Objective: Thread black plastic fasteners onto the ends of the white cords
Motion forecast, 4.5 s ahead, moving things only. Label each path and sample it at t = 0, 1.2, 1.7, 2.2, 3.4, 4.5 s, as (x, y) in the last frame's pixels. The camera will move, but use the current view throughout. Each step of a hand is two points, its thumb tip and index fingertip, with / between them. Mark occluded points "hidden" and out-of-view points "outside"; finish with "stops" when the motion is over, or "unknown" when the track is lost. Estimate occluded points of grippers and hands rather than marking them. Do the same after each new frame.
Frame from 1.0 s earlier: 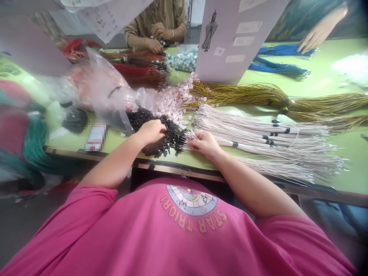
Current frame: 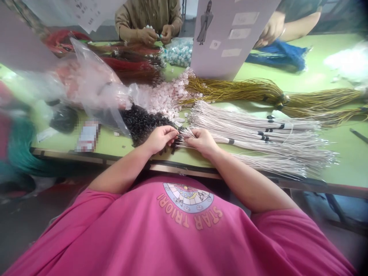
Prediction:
left hand: (179, 134)/(177, 135) (174, 141)/(176, 139) (158, 129)/(157, 125) (157, 126)/(158, 125) (180, 139)/(178, 137) (182, 141)/(180, 138)

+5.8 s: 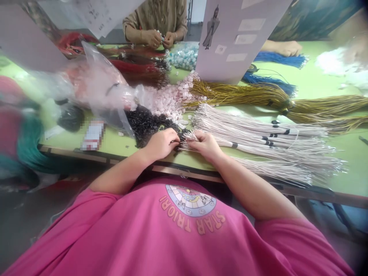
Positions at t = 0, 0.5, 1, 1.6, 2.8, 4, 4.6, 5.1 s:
small black plastic fastener: hidden hidden (179, 136) (182, 140) (184, 142) hidden hidden hidden
left hand: (179, 143)/(181, 142) (156, 128)/(157, 128) (176, 136)/(179, 136) (180, 140)/(180, 138) (183, 144)/(183, 143) (162, 128)/(160, 129) (183, 137)/(180, 138) (182, 142)/(182, 140)

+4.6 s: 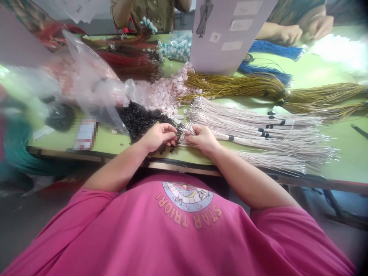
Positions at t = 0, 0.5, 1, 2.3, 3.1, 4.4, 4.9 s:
small black plastic fastener: hidden hidden hidden (175, 135) (178, 135) (181, 141) (177, 135)
left hand: (178, 132)/(175, 133) (178, 137)/(177, 135) (175, 140)/(176, 139) (173, 135)/(173, 136) (178, 137)/(177, 134) (180, 142)/(183, 142) (177, 136)/(179, 136)

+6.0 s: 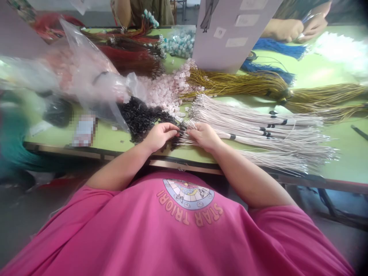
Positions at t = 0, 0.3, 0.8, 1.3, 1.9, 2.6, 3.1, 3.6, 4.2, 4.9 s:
left hand: (178, 132)/(179, 131) (182, 135)/(181, 133) (175, 137)/(176, 137) (158, 121)/(156, 120) (179, 133)/(178, 133) (180, 134)/(181, 133) (182, 137)/(183, 135) (158, 121)/(161, 120) (162, 123)/(163, 121) (182, 135)/(182, 132)

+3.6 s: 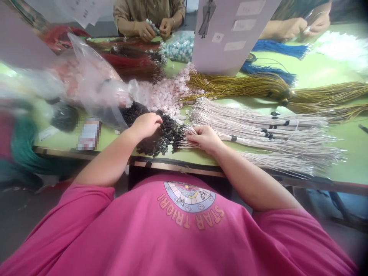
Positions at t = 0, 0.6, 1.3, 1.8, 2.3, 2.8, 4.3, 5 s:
left hand: (159, 124)/(162, 123) (162, 126)/(164, 124) (182, 138)/(182, 135) (183, 137)/(184, 134) (186, 139)/(182, 136) (186, 142)/(183, 138) (160, 126)/(162, 126) (181, 134)/(179, 134)

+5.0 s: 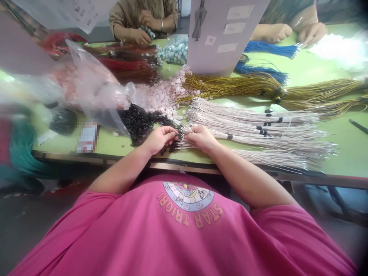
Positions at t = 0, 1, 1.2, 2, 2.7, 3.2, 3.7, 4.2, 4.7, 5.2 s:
left hand: (178, 134)/(176, 134) (175, 137)/(176, 138) (158, 127)/(160, 127) (160, 125)/(161, 124) (180, 139)/(178, 136) (180, 139)/(180, 138) (181, 141)/(181, 140) (151, 145)/(151, 144) (158, 129)/(158, 129) (161, 135)/(162, 133)

